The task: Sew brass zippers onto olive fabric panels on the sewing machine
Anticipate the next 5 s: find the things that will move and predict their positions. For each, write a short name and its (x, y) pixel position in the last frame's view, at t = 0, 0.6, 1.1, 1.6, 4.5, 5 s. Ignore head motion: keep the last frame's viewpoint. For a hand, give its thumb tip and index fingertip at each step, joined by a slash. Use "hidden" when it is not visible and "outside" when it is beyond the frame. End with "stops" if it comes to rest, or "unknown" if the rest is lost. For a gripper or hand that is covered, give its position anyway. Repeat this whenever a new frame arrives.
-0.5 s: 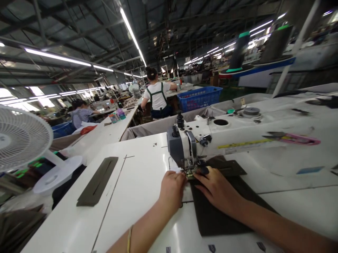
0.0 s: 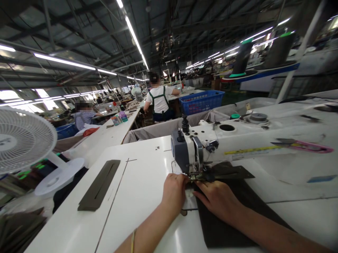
olive fabric panel with brass zipper: (230, 209) (228, 210) (229, 208) (231, 209) (210, 210) (214, 208)
left hand: (185, 180)/(187, 183) (191, 186)/(194, 185) (195, 185)/(194, 185) (193, 183)/(194, 184) (203, 207)/(203, 200) (201, 200)/(203, 198)
right hand: (197, 191)/(196, 186) (202, 184)/(194, 179) (203, 184)/(193, 179) (203, 183)/(192, 180) (218, 209)/(226, 227) (218, 201)/(219, 214)

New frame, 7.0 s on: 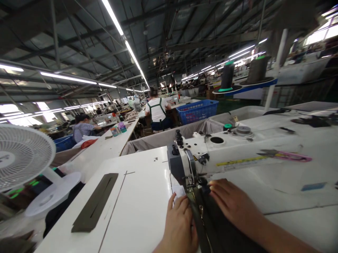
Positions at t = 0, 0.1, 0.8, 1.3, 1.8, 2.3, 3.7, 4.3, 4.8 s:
olive fabric panel with brass zipper: (219, 226) (220, 219) (226, 233) (223, 231) (218, 222) (221, 218) (215, 208) (222, 203) (222, 199)
left hand: (195, 227)/(200, 212) (192, 223)/(196, 208) (195, 214)/(202, 211) (189, 213)/(201, 207) (194, 216)/(200, 213) (196, 211)/(199, 210) (194, 221)/(201, 210) (193, 221)/(199, 216) (195, 214)/(198, 213)
right hand: (213, 192)/(208, 190) (207, 201)/(200, 193) (204, 209)/(195, 195) (202, 204)/(193, 193) (204, 208)/(196, 202) (203, 202)/(194, 195) (199, 189)/(198, 191) (213, 223)/(195, 215) (211, 219)/(195, 211)

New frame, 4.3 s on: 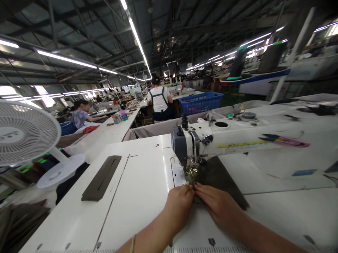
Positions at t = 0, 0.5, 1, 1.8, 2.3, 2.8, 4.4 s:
olive fabric panel with brass zipper: (218, 181) (218, 178) (214, 174) (212, 171) (211, 170) (210, 169) (221, 179)
left hand: (190, 195)/(195, 191) (193, 189)/(195, 189) (189, 182)/(191, 183) (189, 182)/(195, 181) (189, 179)/(191, 179) (188, 177)/(190, 180) (198, 182)/(206, 187)
right hand: (207, 197)/(192, 191) (207, 194)/(193, 187) (204, 182)/(189, 178) (202, 180)/(192, 174) (201, 176)/(192, 173) (198, 174)/(192, 177) (202, 189)/(193, 207)

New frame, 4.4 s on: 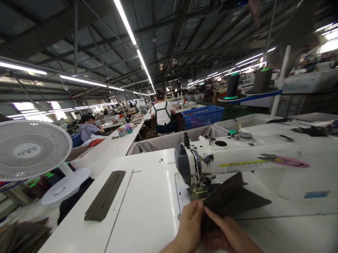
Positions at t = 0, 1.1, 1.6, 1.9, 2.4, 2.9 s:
olive fabric panel with brass zipper: (227, 200) (226, 215) (231, 220) (231, 219) (226, 214) (225, 213)
left hand: (204, 202)/(213, 209) (203, 212)/(205, 208) (195, 200)/(198, 202) (195, 198)/(197, 200) (193, 196)/(194, 197) (193, 194)/(194, 195)

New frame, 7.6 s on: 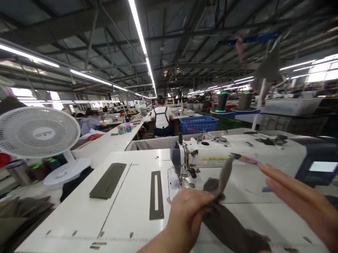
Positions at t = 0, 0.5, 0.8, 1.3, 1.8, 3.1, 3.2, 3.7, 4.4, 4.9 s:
olive fabric panel with brass zipper: (224, 214) (206, 224) (203, 218) (209, 218) (209, 221) (204, 206) (204, 205) (207, 208) (207, 202) (211, 201)
slotted olive strip: (156, 195) (156, 195) (156, 195) (156, 195) (156, 195) (161, 212) (161, 214) (177, 211) (184, 208) (182, 200)
left hand: (210, 213)/(218, 209) (184, 245)/(181, 212) (200, 251)/(186, 203) (196, 244)/(184, 201) (203, 237)/(187, 195) unknown

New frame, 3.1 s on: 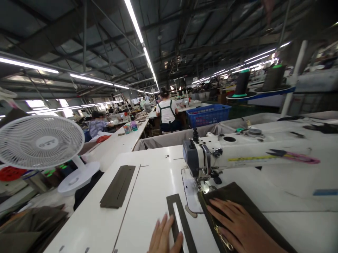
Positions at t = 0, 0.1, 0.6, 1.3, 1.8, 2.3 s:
olive fabric panel with brass zipper: (235, 218) (235, 218) (239, 221) (239, 214) (243, 211) (248, 216)
slotted olive strip: (180, 221) (180, 223) (200, 224) (207, 216) (204, 208) (207, 209)
right hand: (220, 229)/(207, 209) (220, 227)/(206, 208) (220, 223)/(209, 202) (224, 218)/(207, 198) (209, 212)/(205, 192) (216, 211)/(210, 192)

